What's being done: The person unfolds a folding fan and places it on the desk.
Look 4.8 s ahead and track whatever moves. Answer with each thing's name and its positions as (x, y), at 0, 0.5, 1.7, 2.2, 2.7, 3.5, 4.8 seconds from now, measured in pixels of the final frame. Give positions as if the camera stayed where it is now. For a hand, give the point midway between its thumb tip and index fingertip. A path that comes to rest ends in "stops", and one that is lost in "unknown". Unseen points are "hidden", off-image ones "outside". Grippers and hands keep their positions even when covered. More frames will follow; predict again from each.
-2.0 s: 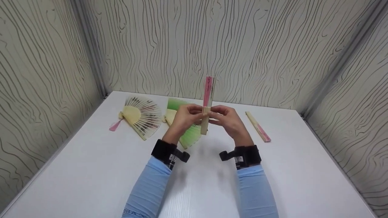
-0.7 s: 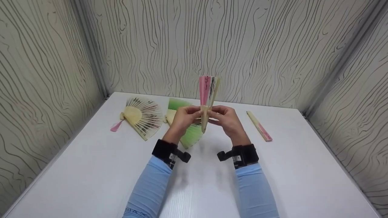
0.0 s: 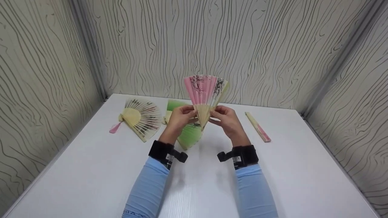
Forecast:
pink and white folding fan: (205, 98) (204, 98) (203, 94) (203, 91) (200, 87) (198, 86) (200, 89)
left hand: (203, 115) (203, 116) (197, 113) (194, 109) (188, 106) (192, 108) (190, 103)
right hand: (214, 116) (216, 115) (220, 113) (223, 111) (222, 110) (219, 109) (238, 131)

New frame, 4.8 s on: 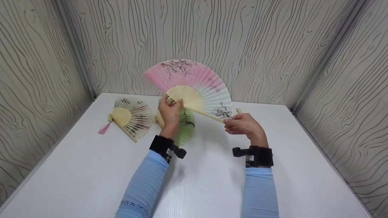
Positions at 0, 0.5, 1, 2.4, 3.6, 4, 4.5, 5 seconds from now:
pink and white folding fan: (191, 87) (219, 107) (223, 118) (223, 119) (225, 120) (223, 119) (224, 120) (223, 123)
left hand: (181, 101) (206, 109) (209, 120) (219, 131) (218, 128) (218, 126) (217, 125) (245, 122)
right hand: (230, 128) (236, 148) (239, 155) (229, 152) (230, 152) (230, 150) (233, 143) (276, 122)

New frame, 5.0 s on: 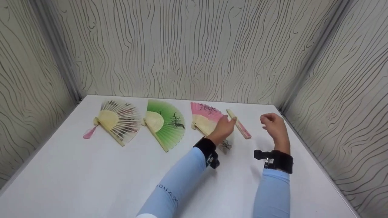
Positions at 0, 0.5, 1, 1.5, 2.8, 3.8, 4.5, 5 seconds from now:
pale pink and white folding fan: (239, 124) (239, 124) (241, 126) (245, 128) (202, 116) (189, 106) (195, 103) (194, 100)
left hand: (235, 122) (254, 132) (254, 135) (251, 137) (202, 124) (200, 112) (198, 115) (197, 114)
right hand: (265, 123) (253, 133) (255, 140) (252, 142) (217, 116) (195, 122) (201, 112) (201, 111)

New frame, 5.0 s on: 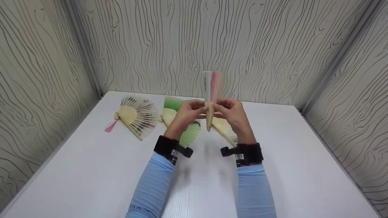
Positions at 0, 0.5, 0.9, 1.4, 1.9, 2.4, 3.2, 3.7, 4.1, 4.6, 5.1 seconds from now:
pale pink and white folding fan: (211, 98) (210, 95) (210, 90) (206, 81) (204, 76) (199, 79) (208, 85) (251, 88) (269, 101) (277, 122) (275, 126)
left hand: (213, 112) (207, 111) (203, 107) (194, 101) (193, 99) (196, 102) (199, 104) (238, 102) (256, 110) (266, 126) (270, 129)
right hand: (218, 109) (222, 109) (226, 104) (231, 102) (234, 101) (225, 104) (247, 124) (280, 131) (297, 138) (307, 150) (304, 154)

